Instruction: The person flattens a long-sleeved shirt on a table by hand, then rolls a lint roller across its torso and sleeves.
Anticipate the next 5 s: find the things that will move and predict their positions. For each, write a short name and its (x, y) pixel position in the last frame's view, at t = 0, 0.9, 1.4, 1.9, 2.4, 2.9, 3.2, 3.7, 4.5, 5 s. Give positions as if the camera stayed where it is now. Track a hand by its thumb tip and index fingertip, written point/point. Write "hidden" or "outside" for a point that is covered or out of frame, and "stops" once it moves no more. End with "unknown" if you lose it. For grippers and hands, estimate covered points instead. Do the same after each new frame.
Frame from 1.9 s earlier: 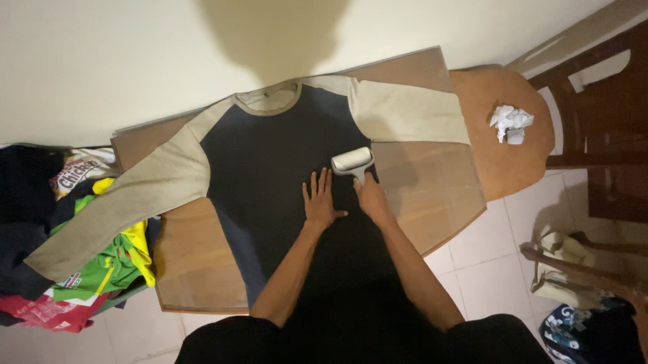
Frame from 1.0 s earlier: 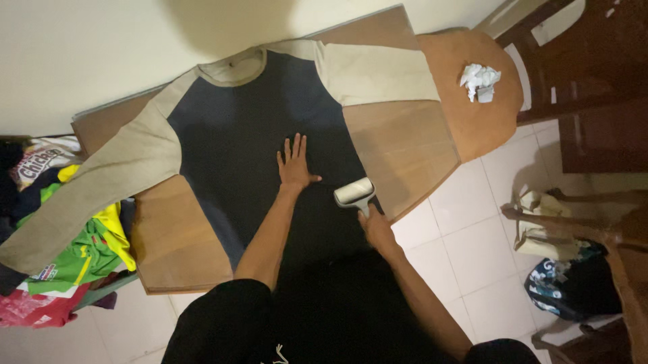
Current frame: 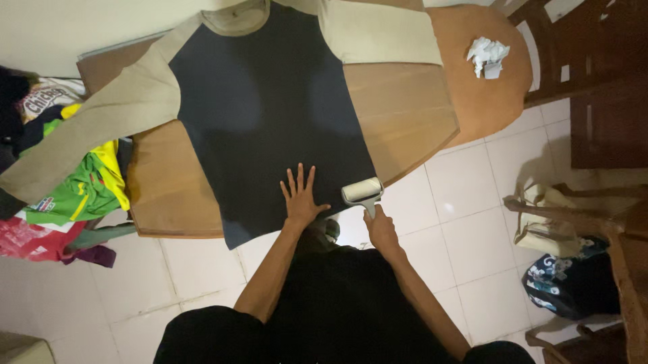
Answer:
white lint roller with gray handle: (364, 196) (350, 204) (339, 179) (337, 185) (333, 172) (323, 150) (325, 148) (311, 106) (303, 80) (288, 32)
left hand: (329, 209)/(311, 167) (333, 215)/(308, 174) (334, 214)/(305, 174) (326, 194)/(300, 158) (324, 196)/(296, 148) (321, 186)/(292, 142) (309, 176)/(290, 129) (310, 178)/(290, 131) (298, 149)/(277, 107) (299, 150)/(277, 109)
right hand: (365, 213)/(374, 208) (354, 214)/(355, 227) (339, 187)/(345, 194) (339, 194)/(340, 202) (327, 178)/(339, 187) (316, 150)/(329, 166) (319, 152)/(334, 165) (304, 110)/(318, 128) (296, 84)/(309, 108) (281, 37)/(294, 64)

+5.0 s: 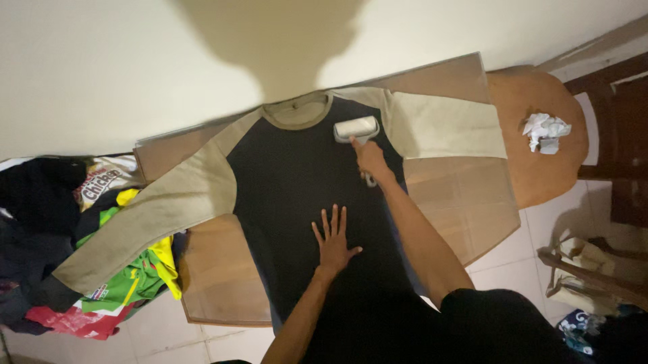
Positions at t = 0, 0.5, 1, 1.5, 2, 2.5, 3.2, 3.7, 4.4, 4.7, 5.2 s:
white lint roller with gray handle: (357, 133) (352, 106) (367, 100) (340, 134) (340, 132) (344, 154) (350, 172) (354, 193) (363, 227) (364, 225) (376, 272)
left hand: (361, 251)/(342, 209) (362, 250)/(342, 207) (364, 249)/(345, 206) (364, 250)/(346, 206) (365, 252)/(346, 207) (364, 252)/(345, 208) (363, 265)/(345, 224) (362, 284)/(338, 241) (363, 294)/(336, 254) (366, 309)/(338, 273) (367, 315)/(336, 281)
right hand: (351, 139)/(360, 162) (346, 109)/(354, 126) (369, 104)/(371, 123) (337, 142)/(346, 163) (334, 138)/(344, 160) (338, 158)/(347, 179) (344, 175)/(353, 190) (350, 199)/(359, 211) (359, 235)/(368, 244) (359, 231)/(365, 248) (371, 280)/(377, 291)

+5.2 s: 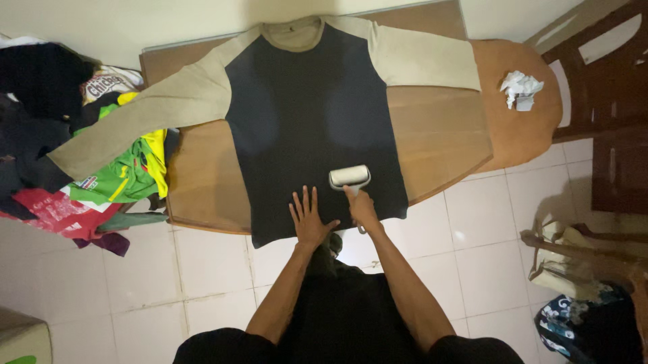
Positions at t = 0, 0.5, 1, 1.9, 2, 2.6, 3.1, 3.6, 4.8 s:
white lint roller with gray handle: (350, 182) (351, 180) (356, 214) (343, 223) (342, 218) (337, 208) (326, 170) (325, 157) (311, 82)
left hand: (339, 224)/(311, 188) (336, 225)/(311, 193) (327, 221)/(308, 197) (321, 230)/(293, 199) (321, 229)/(293, 198) (317, 221)/(295, 188) (316, 219)/(295, 182) (306, 188)/(288, 149) (293, 127)/(270, 76)
right hand: (345, 186)/(350, 204) (344, 184)/(353, 203) (350, 219)/(359, 235) (337, 229)/(347, 248) (335, 225)/(345, 242) (332, 214)/(341, 229) (321, 174)/(328, 191) (319, 162)/(328, 184) (305, 86)/(314, 110)

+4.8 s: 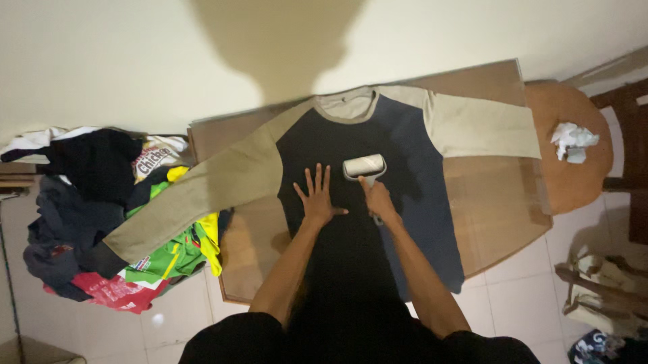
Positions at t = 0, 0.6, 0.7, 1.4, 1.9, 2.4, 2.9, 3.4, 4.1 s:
white lint roller with gray handle: (366, 171) (355, 126) (353, 117) (361, 98) (337, 120) (335, 115) (341, 147) (342, 137) (346, 154)
left hand: (347, 215)/(325, 165) (346, 214)/(324, 165) (347, 213)/(324, 165) (347, 212)/(325, 163) (308, 148)/(299, 120) (314, 150)/(309, 112) (313, 148)/(310, 110) (316, 165)/(315, 127) (323, 181)/(318, 145)
right hand: (361, 176)/(367, 196) (351, 132)/(358, 152) (349, 124)/(356, 145) (356, 107)/(355, 123) (332, 126)/(339, 136) (329, 123)/(335, 136) (336, 155)/(342, 167) (338, 144)/(345, 160) (339, 155)/(350, 170)

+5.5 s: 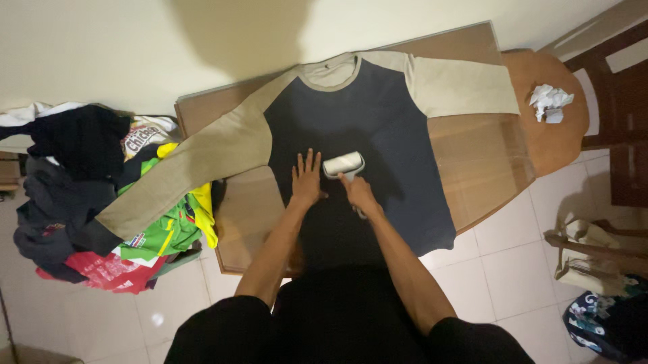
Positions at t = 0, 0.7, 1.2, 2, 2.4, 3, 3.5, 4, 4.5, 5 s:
white lint roller with gray handle: (345, 169) (352, 197) (358, 220) (362, 258) (370, 274) (374, 282) (370, 293) (349, 287) (348, 284) (344, 256)
left hand: (324, 198)/(316, 152) (333, 229)/(322, 186) (337, 242)/(323, 198) (340, 279)/(322, 237) (309, 264)/(287, 256) (306, 280)/(294, 270) (306, 283)/(288, 270) (317, 292)/(293, 276) (322, 285)/(302, 268) (328, 283)/(307, 260)
right hand: (341, 174)/(350, 193) (347, 203)/(355, 220) (355, 226)/(363, 245) (357, 265)/(367, 278) (365, 283)/(376, 297) (368, 288)/(382, 306) (367, 299)/(378, 318) (345, 300)/(355, 304) (343, 293)/(354, 294) (340, 264)/(347, 270)

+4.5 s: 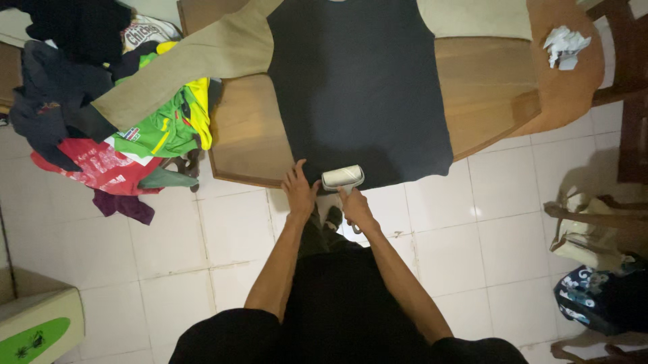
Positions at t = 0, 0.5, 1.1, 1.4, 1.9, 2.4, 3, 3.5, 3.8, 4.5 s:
white lint roller with gray handle: (344, 182) (343, 155) (340, 140) (337, 128) (338, 112) (335, 91) (332, 66) (326, 32) (322, 8) outside
left hand: (318, 182)/(301, 160) (324, 182)/(306, 155) (318, 166)/(306, 141) (317, 153)/(306, 133) (316, 144)/(309, 121) (311, 107)/(307, 78) (302, 68)/(301, 46) (302, 64)/(290, 28) (301, 62)/(290, 25) (295, 45)/(287, 25)
right hand: (338, 186)/(349, 195) (338, 160)/(345, 173) (333, 143)/(341, 156) (330, 133)/(340, 154) (334, 117)/(339, 129) (332, 92)/(337, 113) (329, 68)/(336, 91) (323, 37)/(328, 57) (318, 12)/(328, 34) outside/(321, 10)

